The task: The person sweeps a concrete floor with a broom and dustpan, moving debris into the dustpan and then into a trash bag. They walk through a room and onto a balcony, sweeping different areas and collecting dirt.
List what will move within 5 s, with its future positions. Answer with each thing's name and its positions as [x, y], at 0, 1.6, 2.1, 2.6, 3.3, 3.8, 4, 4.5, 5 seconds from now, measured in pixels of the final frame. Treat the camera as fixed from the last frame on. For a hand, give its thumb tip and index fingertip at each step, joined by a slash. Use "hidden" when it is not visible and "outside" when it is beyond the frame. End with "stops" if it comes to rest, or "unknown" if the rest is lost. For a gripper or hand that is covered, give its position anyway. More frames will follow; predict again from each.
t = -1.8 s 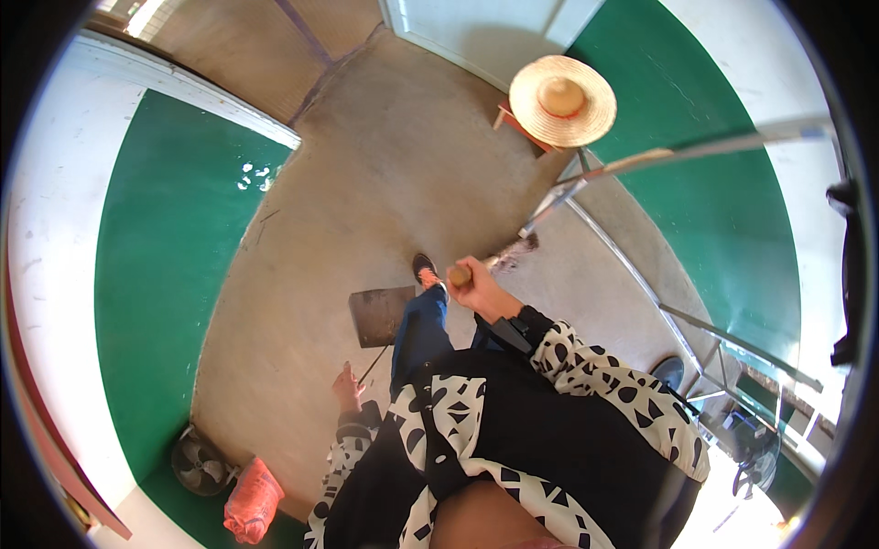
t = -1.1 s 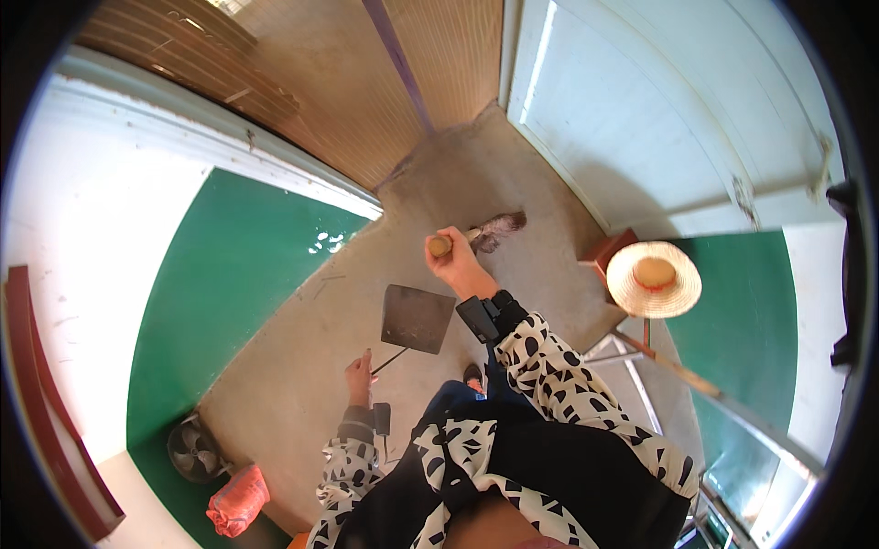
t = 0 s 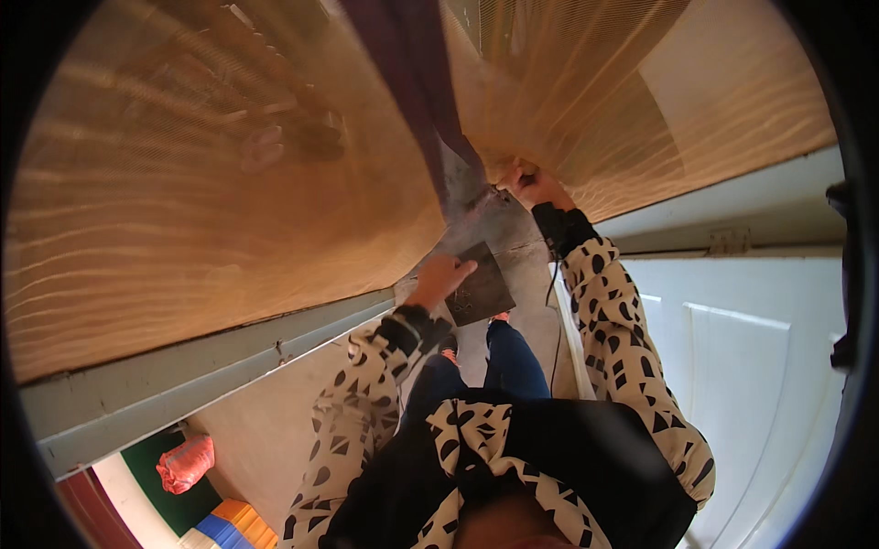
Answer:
wooden-handled broom: [503, 189] [476, 180] [403, 88] [339, 68] [371, 41] [392, 40] [399, 45] outside outside
long-handled metal dustpan: [478, 285] [333, 107] [319, 88] [310, 95] [307, 77] [304, 26] [301, 6] outside outside
left hand: [470, 267]/[449, 278] [285, 112]/[281, 126] [301, 99]/[295, 117] [307, 101]/[300, 117] [290, 81]/[282, 99] [278, 31]/[269, 44] [276, 14]/[267, 26] outside outside
right hand: [523, 153]/[517, 156] [482, 202]/[484, 206] [385, 107]/[387, 111] [316, 103]/[325, 107] [376, 47]/[389, 57] [397, 38]/[397, 42] [397, 41]/[399, 43] outside outside

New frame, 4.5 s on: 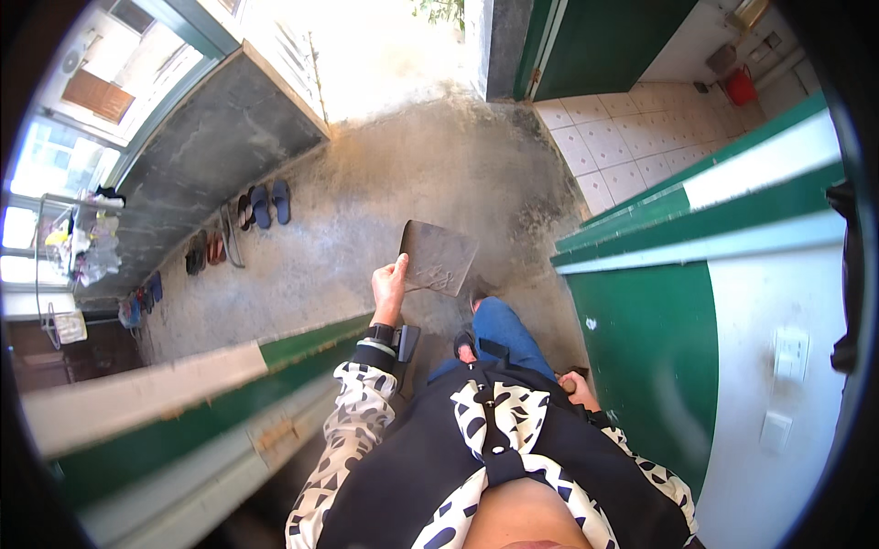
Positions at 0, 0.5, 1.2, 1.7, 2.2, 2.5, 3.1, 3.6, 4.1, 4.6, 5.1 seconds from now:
wooden-handled broom: [571, 380] [542, 274] [495, 147] [465, 86] [442, 20] outside outside outside outside outside outside
long-handled metal dustpan: [437, 258] [387, 149] [350, 55] [342, 6] outside outside outside outside outside outside outside
left hand: [404, 256]/[396, 282] [340, 148]/[332, 172] [321, 48]/[315, 64] [307, 10]/[303, 18] outside outside outside outside outside outside outside
right hand: [560, 399]/[563, 384] [539, 274]/[542, 273] [484, 166]/[490, 155] [462, 82]/[464, 83] [442, 43]/[439, 47] outside outside outside outside outside outside

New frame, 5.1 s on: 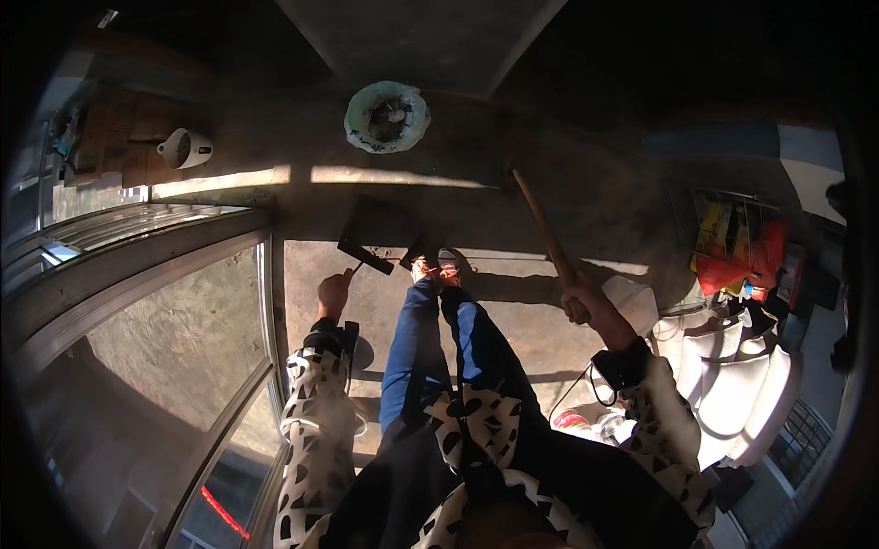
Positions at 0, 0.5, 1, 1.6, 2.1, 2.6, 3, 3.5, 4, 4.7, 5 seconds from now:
wooden-handled broom: [523, 188] [565, 172] [441, 239] [462, 229] [355, 192] [395, 254] [510, 233] [544, 232] [551, 240] [547, 242] [541, 243]
long-handled metal dustpan: [376, 235] [376, 227] [375, 230] [374, 247] [371, 265] [370, 261] [316, 275] [341, 174] [343, 140] [347, 103] [330, 114]
left hand: [351, 275]/[346, 277] [352, 268]/[345, 284] [361, 255]/[355, 269] [370, 290]/[371, 305] [371, 313]/[375, 322] [362, 300]/[371, 313] [355, 358]/[363, 347] [404, 225]/[397, 239] [488, 180]/[467, 189] [496, 154]/[478, 158] [482, 150]/[469, 149]
right hand: [565, 295]/[560, 276] [557, 209]/[556, 195] [520, 371]/[514, 321] [556, 342]/[545, 296] [490, 265]/[467, 226] [561, 325]/[530, 285] [612, 325]/[606, 316] [567, 325]/[571, 338] [559, 294]/[564, 304] [579, 344]/[582, 349] [575, 347]/[579, 350]

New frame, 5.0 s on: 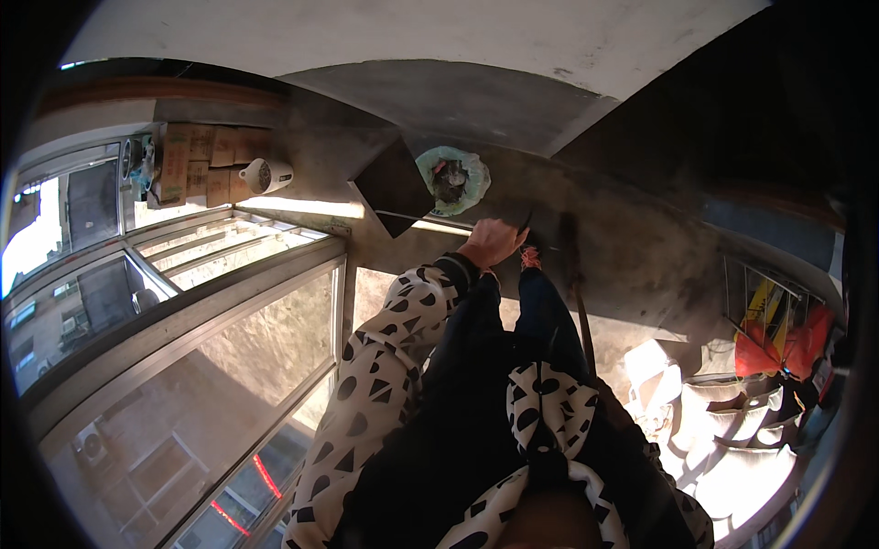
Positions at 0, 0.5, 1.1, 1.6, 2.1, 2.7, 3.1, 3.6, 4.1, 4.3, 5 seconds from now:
wooden-handled broom: [580, 305] [573, 310] [583, 304] [538, 246] [439, 239] [478, 230] [461, 229] [478, 211] [476, 197] [449, 197] [410, 148]
long-handled metal dustpan: [393, 187] [381, 196] [399, 203] [409, 235] [417, 231] [407, 235] [393, 232] [392, 245] [394, 264] [399, 276] [441, 302]
left hand: [525, 231]/[515, 227] [529, 236]/[513, 238] [454, 222]/[445, 229] [369, 230]/[376, 250] [366, 232]/[380, 252] [376, 224]/[380, 241] [368, 220]/[374, 235] [370, 240]/[374, 253] [355, 282]/[366, 296] [353, 301]/[370, 315] [454, 354]/[466, 365]
right hand: [585, 405]/[589, 407] [580, 398]/[584, 397] [592, 376]/[596, 371] [645, 363]/[647, 347] [570, 308]/[570, 298] [604, 294]/[610, 281] [602, 292]/[606, 276] [611, 285]/[616, 273] [605, 272]/[606, 259] [594, 288]/[591, 274] [458, 190]/[457, 162]

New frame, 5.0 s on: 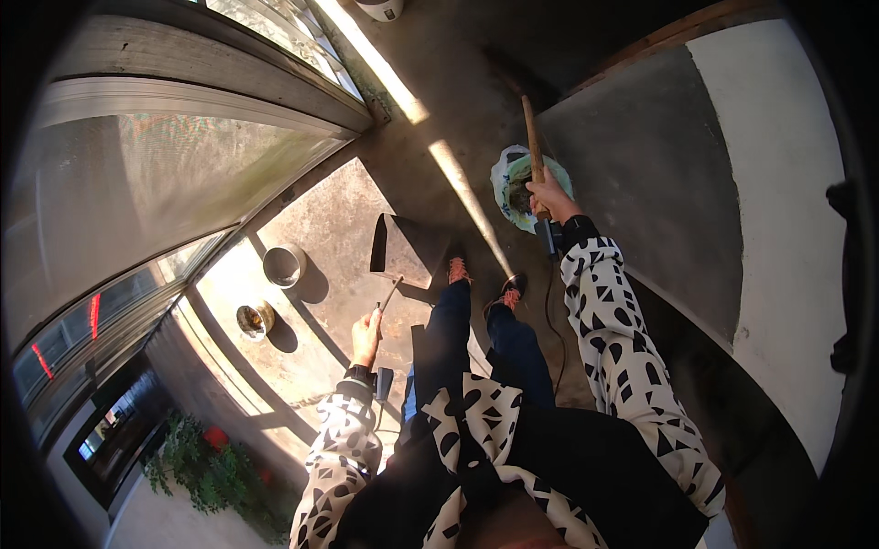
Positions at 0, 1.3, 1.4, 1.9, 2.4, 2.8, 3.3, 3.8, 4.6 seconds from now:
wooden-handled broom: [529, 117] [586, 327] [607, 339] [573, 320] [447, 304] [410, 233] [432, 306] [387, 270] [477, 348]
long-handled metal dustpan: [405, 251] [417, 290] [419, 294] [408, 313] [406, 326] [408, 328] [401, 327] [404, 330] [392, 326]
left hand: [378, 308]/[379, 327] [346, 315]/[345, 328] [347, 321]/[345, 335] [345, 362]/[347, 374] [377, 379]/[382, 385] [400, 377]/[404, 384] [399, 362]/[405, 374] [400, 381]/[411, 391] [378, 364]/[383, 379]
right hand: [527, 189]/[542, 166] [562, 426]/[574, 409] [571, 418]/[577, 409] [525, 362]/[522, 366] [461, 389]/[464, 391] [483, 318]/[480, 275] [526, 389]/[512, 352] [492, 351]/[475, 310] [550, 451]/[549, 420]

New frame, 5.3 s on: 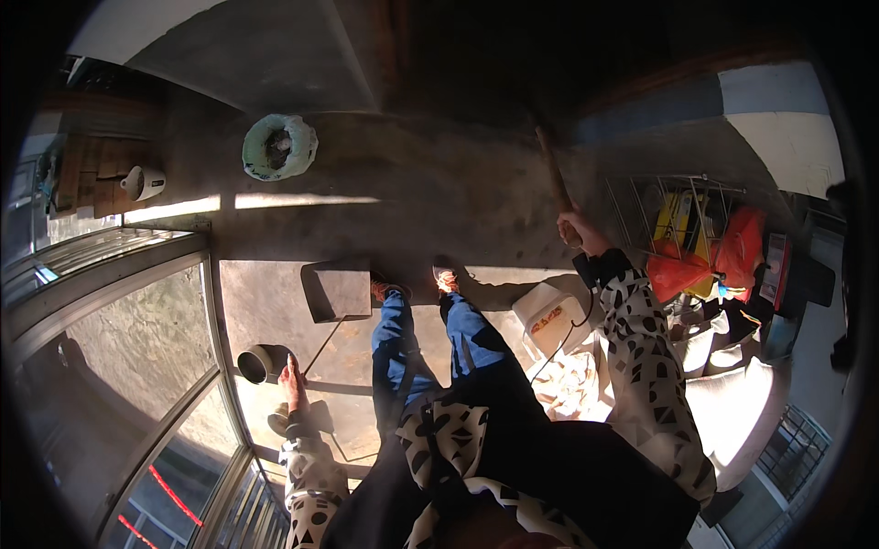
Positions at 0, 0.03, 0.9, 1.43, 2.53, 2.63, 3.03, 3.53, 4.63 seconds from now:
wooden-handled broom: [545, 147] [547, 145] [520, 282] [473, 222] [534, 158] [544, 158] [610, 254] [636, 235] [613, 261]
long-handled metal dustpan: [338, 291] [338, 288] [348, 247] [347, 234] [375, 192] [380, 192] [403, 185] [405, 187] [416, 186]
left hand: [291, 359]/[298, 373] [291, 356]/[296, 371] [291, 294]/[293, 317] [296, 257]/[290, 277] [294, 259]/[297, 235] [297, 259]/[301, 235] [336, 219]/[345, 205] [337, 199]/[351, 187] [333, 204]/[348, 179]
right hand: [559, 224]/[559, 214] [560, 211]/[562, 204] [502, 357]/[499, 367] [464, 329]/[475, 302] [530, 249]/[525, 244] [544, 253]/[536, 253] [581, 352]/[577, 341] [625, 277]/[614, 279] [573, 355]/[582, 337]

